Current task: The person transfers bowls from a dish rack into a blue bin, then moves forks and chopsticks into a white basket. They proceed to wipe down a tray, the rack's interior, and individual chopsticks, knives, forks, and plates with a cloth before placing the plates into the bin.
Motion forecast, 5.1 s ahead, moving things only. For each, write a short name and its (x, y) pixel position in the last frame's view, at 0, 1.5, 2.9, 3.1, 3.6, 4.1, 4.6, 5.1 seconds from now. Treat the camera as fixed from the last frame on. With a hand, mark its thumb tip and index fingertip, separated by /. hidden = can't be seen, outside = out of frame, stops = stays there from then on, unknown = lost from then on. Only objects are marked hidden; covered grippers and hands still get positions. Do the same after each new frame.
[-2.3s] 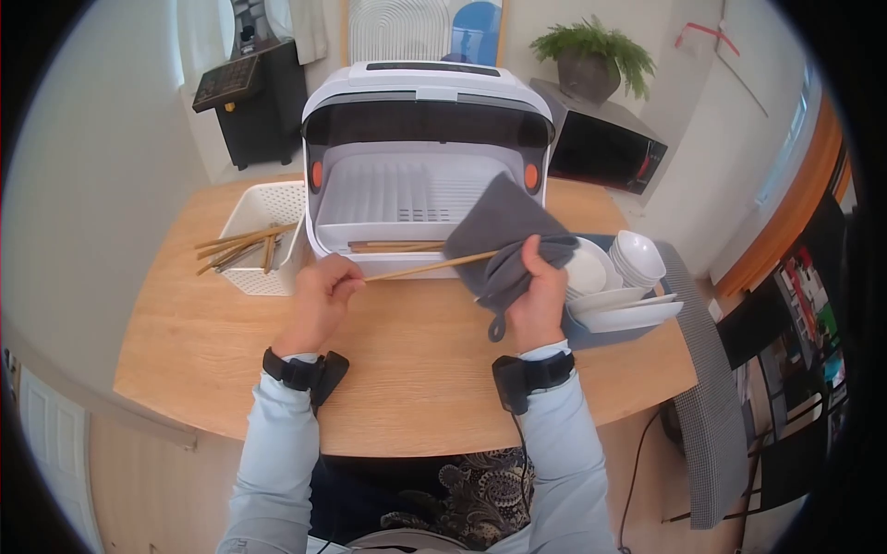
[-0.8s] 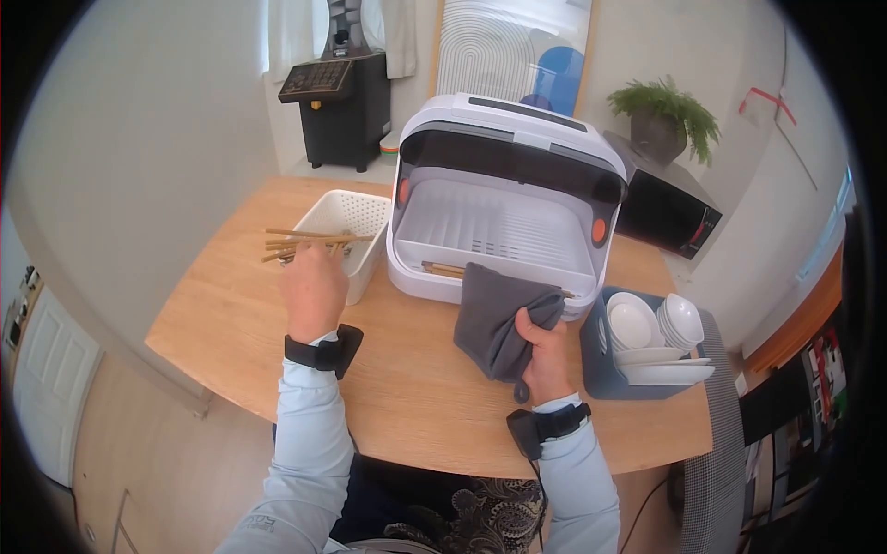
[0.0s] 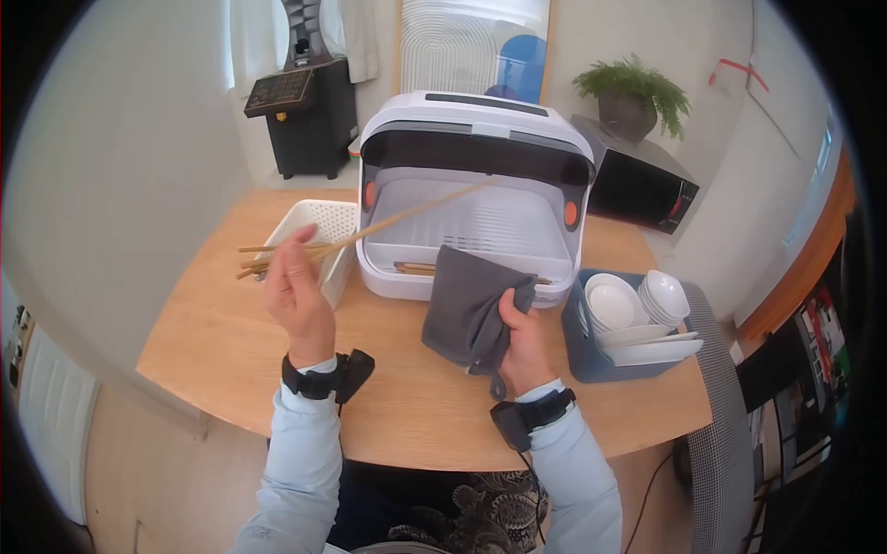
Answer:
gray cloth: (474, 305) (490, 301) (479, 306) (485, 309) (542, 280) (474, 309) (591, 275) (463, 331)
wooden chopstick: (399, 217) (523, 289) (479, 283) (503, 304) (499, 296) (530, 293) (457, 257) (473, 272)
left hand: (296, 247)/(315, 236) (456, 321)/(457, 318) (445, 307)/(446, 310) (460, 333)/(460, 329) (430, 314)/(428, 310) (452, 322)/(448, 317) (390, 282)/(389, 276) (405, 268)/(410, 260)
right hand: (508, 287)/(487, 280) (515, 289)/(500, 284) (499, 293)/(486, 291) (501, 296)/(494, 291) (576, 275)/(564, 263) (491, 298)/(483, 292) (608, 275)/(602, 263) (481, 310)/(476, 303)

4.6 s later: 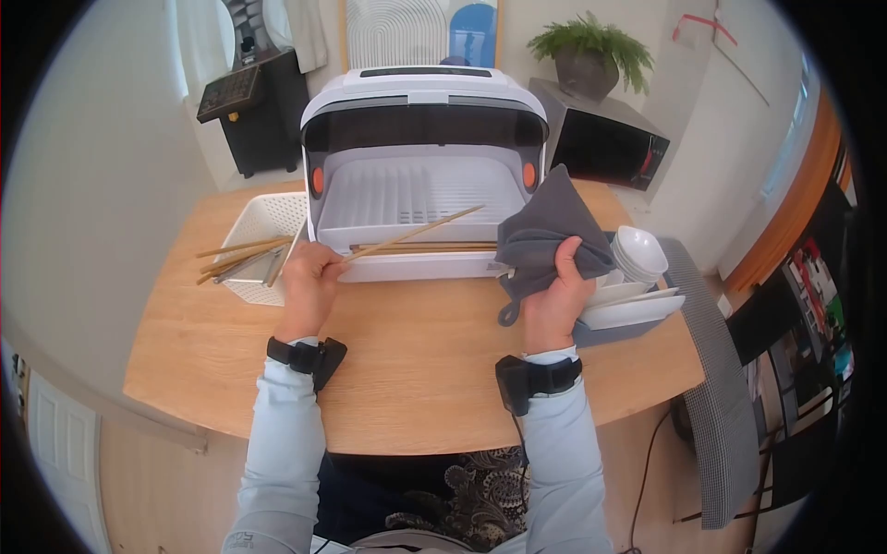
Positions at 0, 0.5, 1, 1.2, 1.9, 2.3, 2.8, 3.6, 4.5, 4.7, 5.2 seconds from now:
gray cloth: (550, 235) (420, 309) (426, 303) (425, 303) (427, 303) (428, 302) (428, 302) (430, 277) (441, 280) (438, 281) (491, 250)
wooden chopstick: (409, 233) (427, 246) hidden hidden hidden hidden hidden hidden hidden hidden hidden
wooden chopstick: hidden hidden hidden hidden hidden hidden (234, 257) (456, 259) (471, 267) (481, 261) (460, 273)
left hand: (342, 267)/(341, 260) (356, 250)/(360, 241) (303, 252)/(296, 240) (283, 265)/(269, 266) (263, 257)/(266, 264) (253, 251)/(248, 257) (232, 271)/(230, 270) (405, 296)/(412, 295) (405, 299)/(405, 297) (410, 297)/(411, 296) (397, 299)/(388, 300)
right hand: (568, 234)/(562, 221) (435, 285)/(432, 278) (438, 280)/(436, 272) (436, 279)/(436, 270) (439, 277)/(436, 269) (440, 277)/(440, 270) (439, 277)/(438, 271) (450, 274)/(438, 262) (467, 261)/(453, 258) (460, 264)/(445, 261) (527, 240)/(511, 236)

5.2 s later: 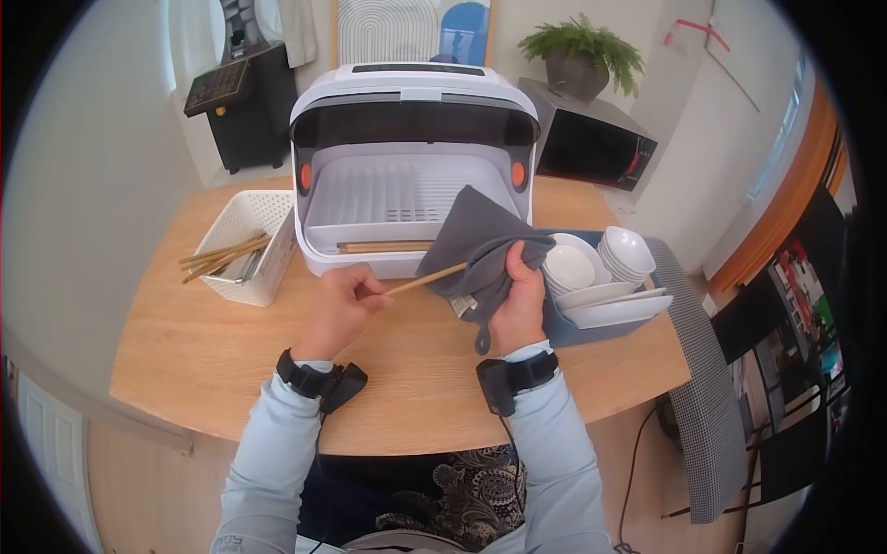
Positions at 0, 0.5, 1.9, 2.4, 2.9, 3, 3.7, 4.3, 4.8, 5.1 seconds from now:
gray cloth: (481, 249) (417, 290) (403, 343) (403, 350) (404, 348) (402, 349) (402, 347) (401, 304) (440, 279) (480, 250)
wooden chopstick: (449, 271) (462, 262) (361, 235) (284, 197) (421, 241) hidden hidden hidden hidden hidden
wooden chopstick: hidden hidden hidden hidden hidden hidden (223, 252) (284, 173) (475, 254) (444, 271)
left hand: (385, 298)/(376, 299) (398, 295)/(396, 296) (384, 270)/(392, 278) (311, 232)/(326, 238) (399, 243)/(399, 243) (398, 240)/(396, 239) (201, 268)/(204, 265) (223, 260)/(227, 271) (409, 302)/(411, 304) (376, 301)/(370, 299)
right hand: (517, 240)/(500, 235) (434, 270)/(419, 273) (397, 323)/(389, 316) (392, 340)/(392, 336) (396, 339)/(395, 333) (395, 338)/(394, 333) (396, 339)/(394, 333) (430, 271)/(410, 275) (468, 252)/(453, 252) (516, 238)/(501, 233)

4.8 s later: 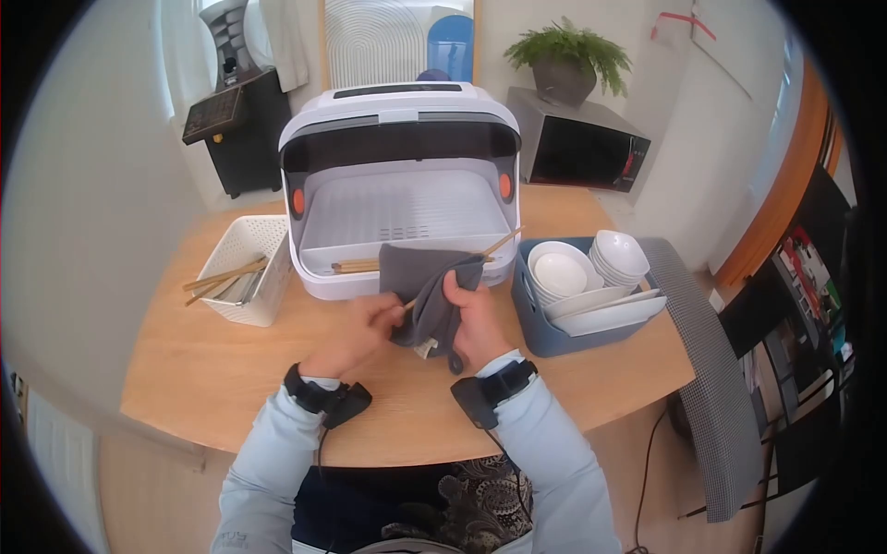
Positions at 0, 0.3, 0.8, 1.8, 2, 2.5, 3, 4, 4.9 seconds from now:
gray cloth: (427, 295) (466, 264) (408, 309) (423, 292) (420, 292) (400, 346) (393, 366) (394, 362) (399, 297)
wooden chopstick: (460, 269) (431, 287) (449, 276) (452, 278) (449, 278) (374, 251) (290, 246) hidden hidden
wooden chopstick: hidden hidden hidden hidden hidden hidden hidden (226, 274) (400, 253)
left hand: (400, 318)/(401, 320) (368, 318)/(362, 317) (389, 318)/(382, 321) (390, 320)/(396, 321) (394, 317)/(397, 321) (356, 282)/(366, 293) (311, 259)/(328, 271) (220, 270)/(219, 270) (333, 302)/(334, 302)
right hand: (452, 268)/(439, 268) (501, 251)/(487, 247) (421, 287)/(414, 285) (450, 271)/(434, 273) (444, 274)/(428, 275) (391, 330)/(386, 327) (379, 354)/(382, 352) (389, 349)/(389, 347) (434, 273)/(414, 272)

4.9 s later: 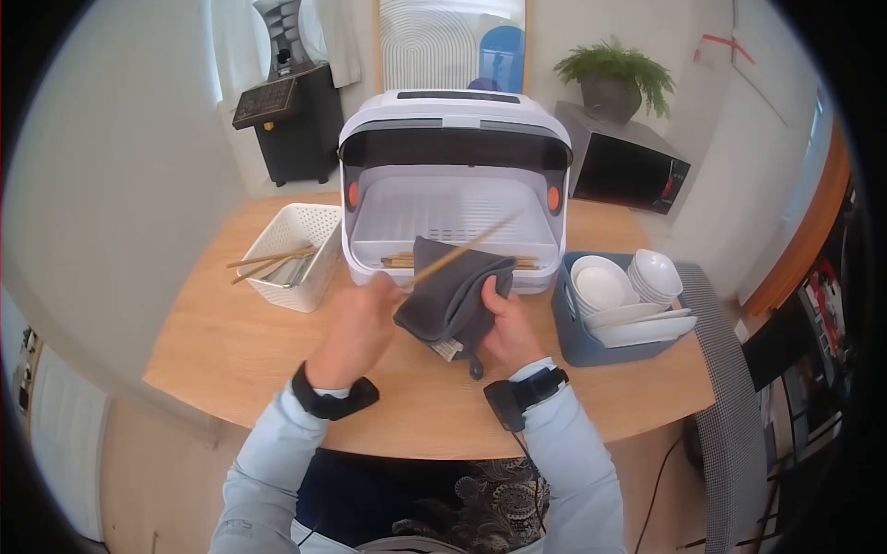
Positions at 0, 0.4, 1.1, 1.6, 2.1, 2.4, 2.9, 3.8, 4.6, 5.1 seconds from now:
gray cloth: (450, 294) (481, 291) (475, 295) (460, 308) (463, 306) (466, 323) (444, 342) (450, 347) (451, 323) (472, 299)
wooden chopstick: (457, 252) (499, 280) (488, 286) (505, 268) (505, 271) (465, 228) (367, 258) hidden hidden hidden
wooden chopstick: hidden hidden hidden hidden hidden hidden hidden hidden (252, 206) (509, 272)
left hand: (388, 292)/(389, 293) (432, 314)/(430, 322) (423, 319)/(413, 319) (436, 319)/(437, 326) (442, 322)/(435, 320) (414, 281)/(415, 289) (391, 265)/(402, 283) (411, 249)/(408, 238) (221, 255)/(222, 260) (452, 319)/(456, 312)
right hand: (487, 274)/(467, 272) (505, 271)/(494, 266) (498, 276)/(486, 273) (477, 283)/(466, 282) (481, 282)/(472, 281) (461, 301)/(456, 296) (434, 331)/(433, 313) (441, 336)/(440, 322) (462, 299)/(455, 301) (494, 276)/(481, 276)

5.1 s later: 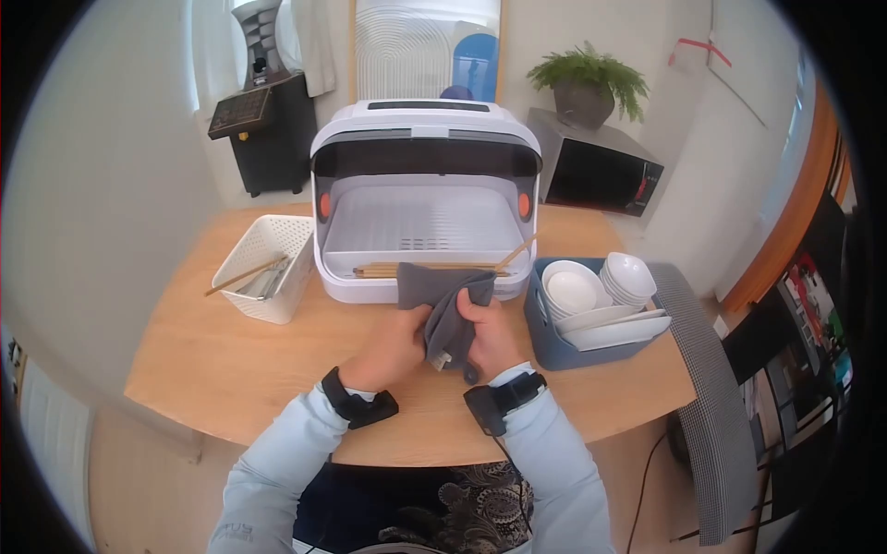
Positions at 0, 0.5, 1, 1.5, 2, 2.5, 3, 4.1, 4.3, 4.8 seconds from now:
gray cloth: (443, 307) (474, 281) (459, 291) (432, 312) (431, 316) (415, 350) (417, 355) (421, 332) (422, 303) (466, 287)
wooden chopstick: (480, 280) (450, 298) (474, 289) (475, 280) (484, 252) (349, 263) (418, 251) hidden hidden hidden
wooden chopstick: (247, 274) (247, 274) (247, 274) (247, 274) (247, 274) (247, 274) (247, 274) (213, 214) (361, 223) (467, 292)
left hand: (424, 327)/(428, 321) (390, 326)/(385, 328) (409, 326)/(408, 341) (413, 321)/(416, 335) (410, 316)/(411, 323) (377, 285)/(389, 300) (386, 261)/(391, 255) (194, 275)/(194, 278) (312, 285)/(311, 287) (407, 321)/(409, 325)
right hand: (464, 284)/(452, 284) (511, 266)/(494, 261) (489, 273)/(476, 270) (454, 289)/(441, 288) (442, 294)/(431, 295) (405, 337)/(406, 335) (408, 347)/(411, 345) (433, 303)/(422, 308) (459, 282)/(437, 281) (500, 270)/(486, 266)

